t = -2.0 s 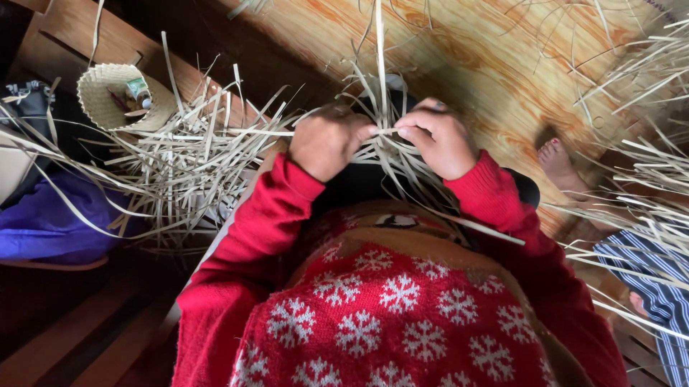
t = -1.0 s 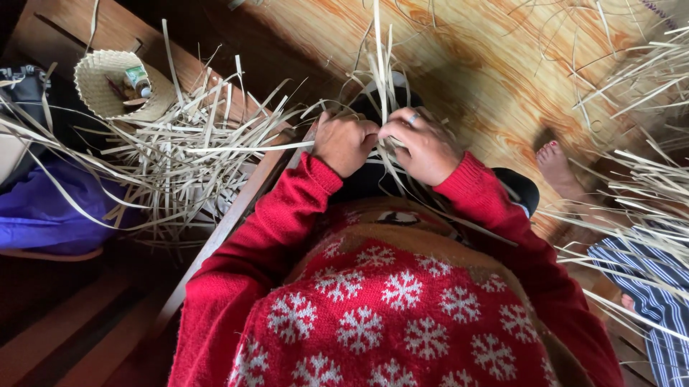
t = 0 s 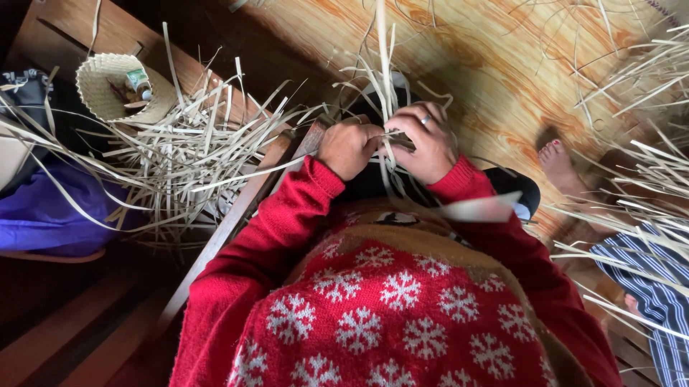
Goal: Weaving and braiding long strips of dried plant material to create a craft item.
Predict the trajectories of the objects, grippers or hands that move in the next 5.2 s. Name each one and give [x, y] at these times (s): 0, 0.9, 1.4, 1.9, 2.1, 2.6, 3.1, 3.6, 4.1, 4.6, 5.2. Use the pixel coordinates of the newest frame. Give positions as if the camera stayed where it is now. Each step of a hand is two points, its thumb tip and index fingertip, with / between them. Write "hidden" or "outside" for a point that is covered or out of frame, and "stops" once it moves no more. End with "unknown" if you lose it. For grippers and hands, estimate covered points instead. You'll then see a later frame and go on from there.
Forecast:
left hand: [379, 140]/[383, 140] [378, 145]/[383, 147] [381, 143]/[370, 143] [383, 136]/[379, 143] [377, 141]/[380, 143] [380, 149]/[383, 149] [383, 156]/[387, 157] [382, 155]/[385, 154] [377, 155]/[382, 154] [378, 146]/[381, 146] [382, 140]/[380, 142]
right hand: [388, 140]/[385, 126] [394, 134]/[386, 136] [399, 128]/[392, 134] [393, 140]/[386, 146] [392, 136]/[385, 141] [384, 139]/[383, 140] [381, 141]/[383, 136] [385, 144]/[389, 139] [386, 149]/[387, 152] [393, 196]/[403, 171] [385, 144]/[388, 142]

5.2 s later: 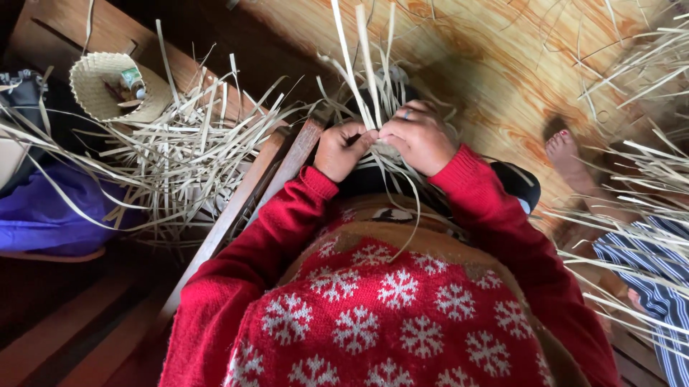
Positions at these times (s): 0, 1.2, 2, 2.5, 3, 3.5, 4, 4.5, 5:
left hand: [380, 136]/[378, 137] [376, 135]/[366, 143] [381, 154]/[368, 157] [368, 145]/[365, 157] [375, 136]/[374, 137] [382, 147]/[376, 134] [389, 161]/[375, 130] stops
right hand: [383, 139]/[386, 137] [389, 142]/[390, 136] [384, 177]/[382, 179] [440, 189]/[440, 190] [391, 150]/[398, 154] [383, 180]/[386, 176] [397, 172]/[389, 170] [410, 168]/[392, 156] [408, 170]/[381, 144]

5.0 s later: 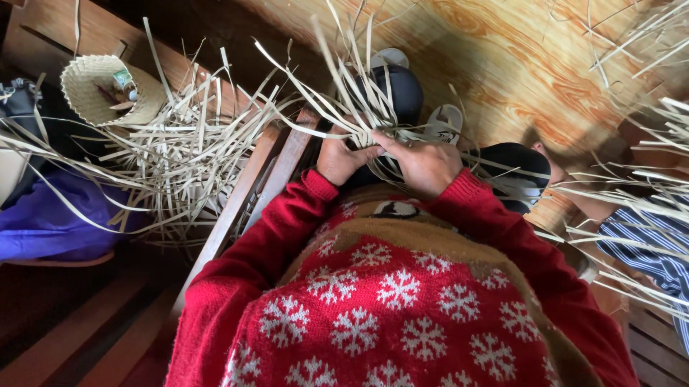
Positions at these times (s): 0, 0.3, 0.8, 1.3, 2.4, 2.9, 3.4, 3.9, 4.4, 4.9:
partly woven bundle of dried plant strips: [371, 134] [372, 136] [376, 136] [375, 142] [369, 135] [380, 133] [374, 129] [375, 135] [383, 134] [387, 132]
left hand: [387, 149]/[371, 125] [386, 151]/[374, 129] [376, 150]/[372, 134] [383, 153]/[374, 139] [381, 150]/[353, 123] [377, 138]/[374, 140] [341, 126]/[338, 133] [343, 138]/[330, 111] [378, 136]/[372, 132] [385, 138]/[375, 142]
right hand: [407, 158]/[377, 133] [407, 159]/[370, 130] [397, 163]/[357, 145] [392, 134]/[392, 132] [381, 134]/[381, 136] [386, 130]/[387, 135] [388, 128]/[387, 125] [387, 134]/[391, 112] [396, 132]/[394, 102] [392, 136]/[397, 87]

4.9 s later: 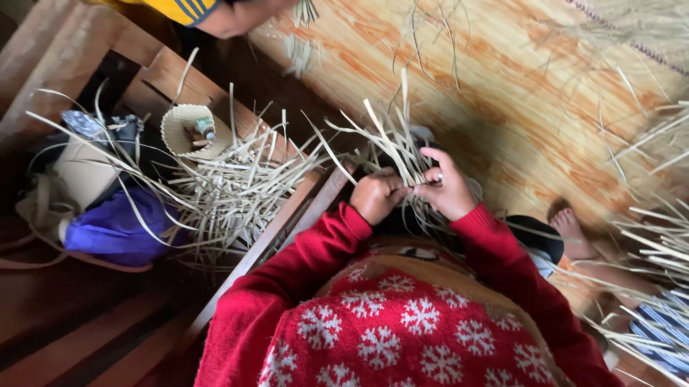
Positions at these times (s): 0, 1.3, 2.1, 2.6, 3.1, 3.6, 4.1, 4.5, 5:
partly woven bundle of dried plant strips: [412, 187] [436, 201] [437, 192] [434, 193] [430, 191] [425, 191] [424, 194] [432, 191] [434, 187]
left hand: [410, 191]/[401, 194] [432, 204]/[423, 204] [429, 198]/[421, 198] [426, 195]/[419, 195] [423, 192]/[418, 191] [419, 192]/[417, 192] [412, 190]/[420, 190] [419, 192]/[420, 190] [426, 192]/[428, 189]
right hand: [416, 191]/[424, 152] [450, 203]/[443, 175] [472, 182]/[473, 173] [451, 186]/[449, 167] [439, 195]/[438, 163] [429, 195]/[438, 156] [429, 195]/[434, 162] [458, 179]/[469, 148] [446, 188]/[446, 177]

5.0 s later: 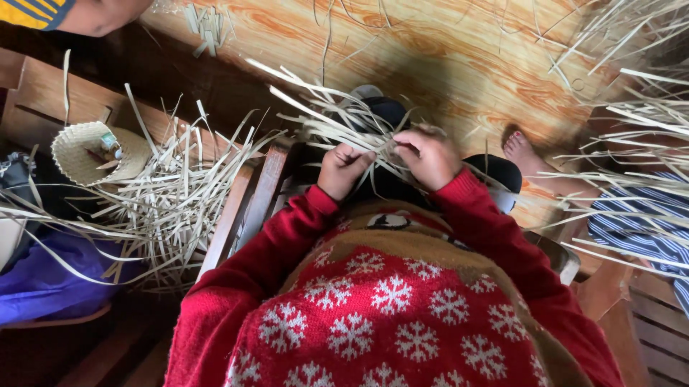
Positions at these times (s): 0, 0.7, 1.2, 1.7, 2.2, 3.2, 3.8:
partly woven bundle of dried plant strips: [381, 148] [375, 152] [374, 149] [385, 150] [379, 152] [375, 155] [367, 147]
right hand: [394, 146]/[390, 135] [381, 164]/[383, 161] [382, 171]/[383, 167] [415, 185]/[410, 180] [371, 179]/[373, 182] [365, 144]/[362, 143] [354, 147]/[356, 140]

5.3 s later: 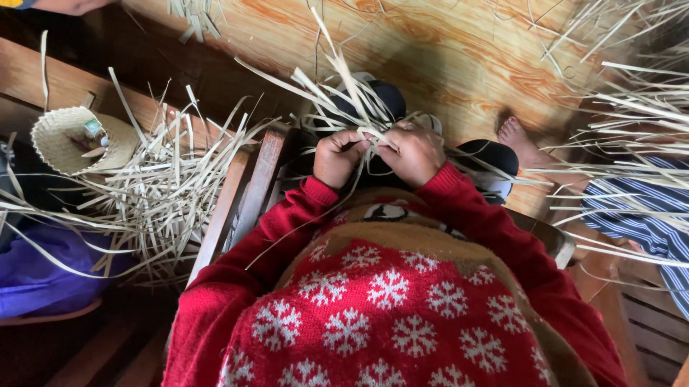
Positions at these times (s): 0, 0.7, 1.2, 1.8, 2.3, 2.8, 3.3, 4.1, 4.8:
right hand: [380, 148]/[387, 145] [374, 153]/[374, 147] [376, 148]/[385, 132] [379, 146]/[389, 139] [369, 177]/[372, 172] [371, 155]/[393, 159] [380, 141]/[381, 133] [371, 147]/[387, 138] [376, 159]/[392, 160]

